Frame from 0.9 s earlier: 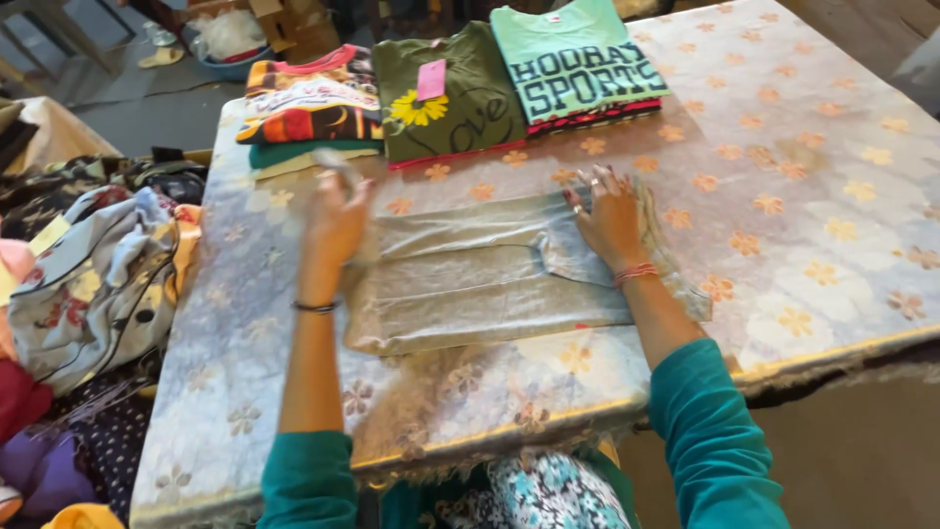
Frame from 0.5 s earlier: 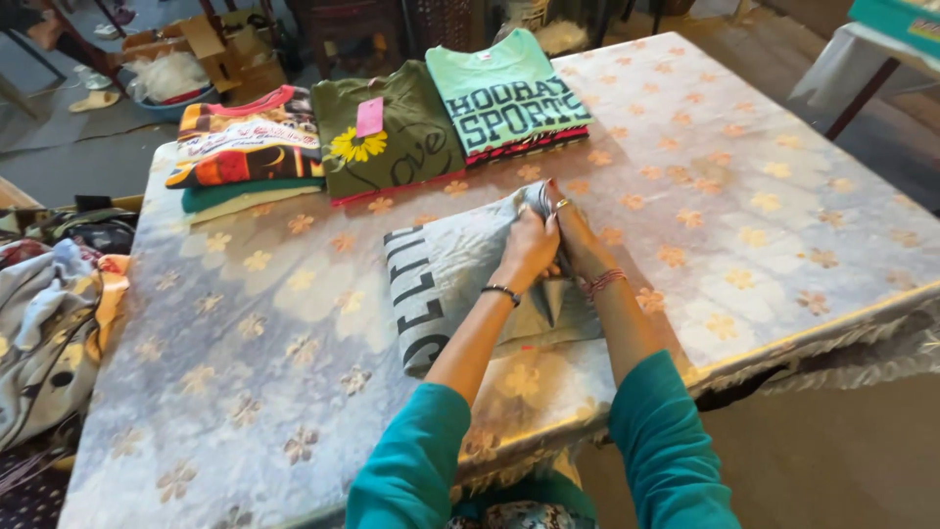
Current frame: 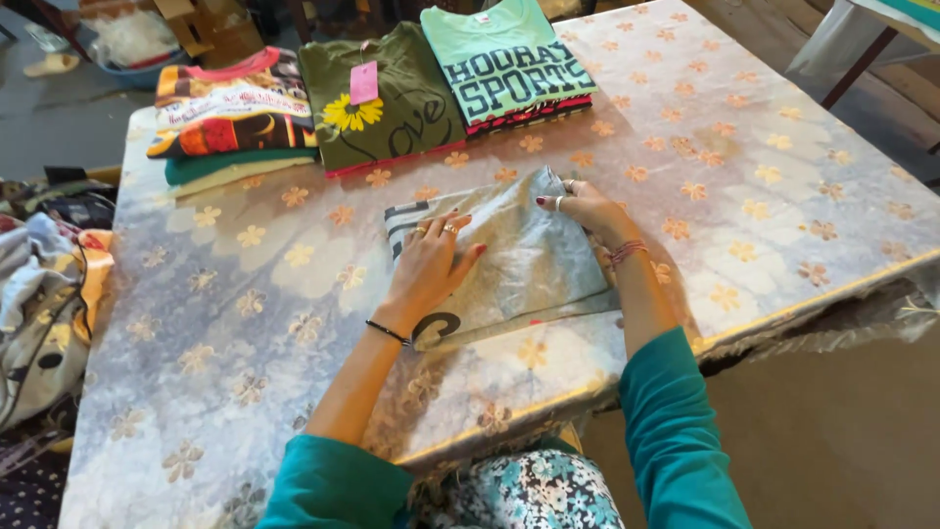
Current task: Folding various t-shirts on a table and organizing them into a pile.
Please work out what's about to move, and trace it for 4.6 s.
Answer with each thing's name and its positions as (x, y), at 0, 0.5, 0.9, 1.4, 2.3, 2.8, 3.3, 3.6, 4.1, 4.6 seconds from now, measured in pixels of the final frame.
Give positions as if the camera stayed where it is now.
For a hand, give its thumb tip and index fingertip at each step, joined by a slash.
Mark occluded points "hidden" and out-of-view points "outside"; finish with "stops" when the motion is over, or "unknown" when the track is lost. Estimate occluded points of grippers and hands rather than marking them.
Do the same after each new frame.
left hand: (478, 247)/(467, 222) (594, 292)/(574, 244) (600, 264)/(596, 242) (606, 293)/(600, 260) (449, 228)/(415, 199) (486, 305)/(453, 249) (492, 251)/(466, 214) (466, 238)/(441, 203) (542, 291)/(512, 228) (625, 312)/(609, 266)
right hand: (542, 203)/(544, 200) (548, 186)/(543, 194) (552, 188)/(550, 192) (571, 182)/(579, 184) (519, 203)/(540, 171) (522, 202)/(539, 171) (497, 215)/(510, 174) (503, 221)/(512, 186) (569, 233)/(584, 194) (659, 221)/(663, 225)

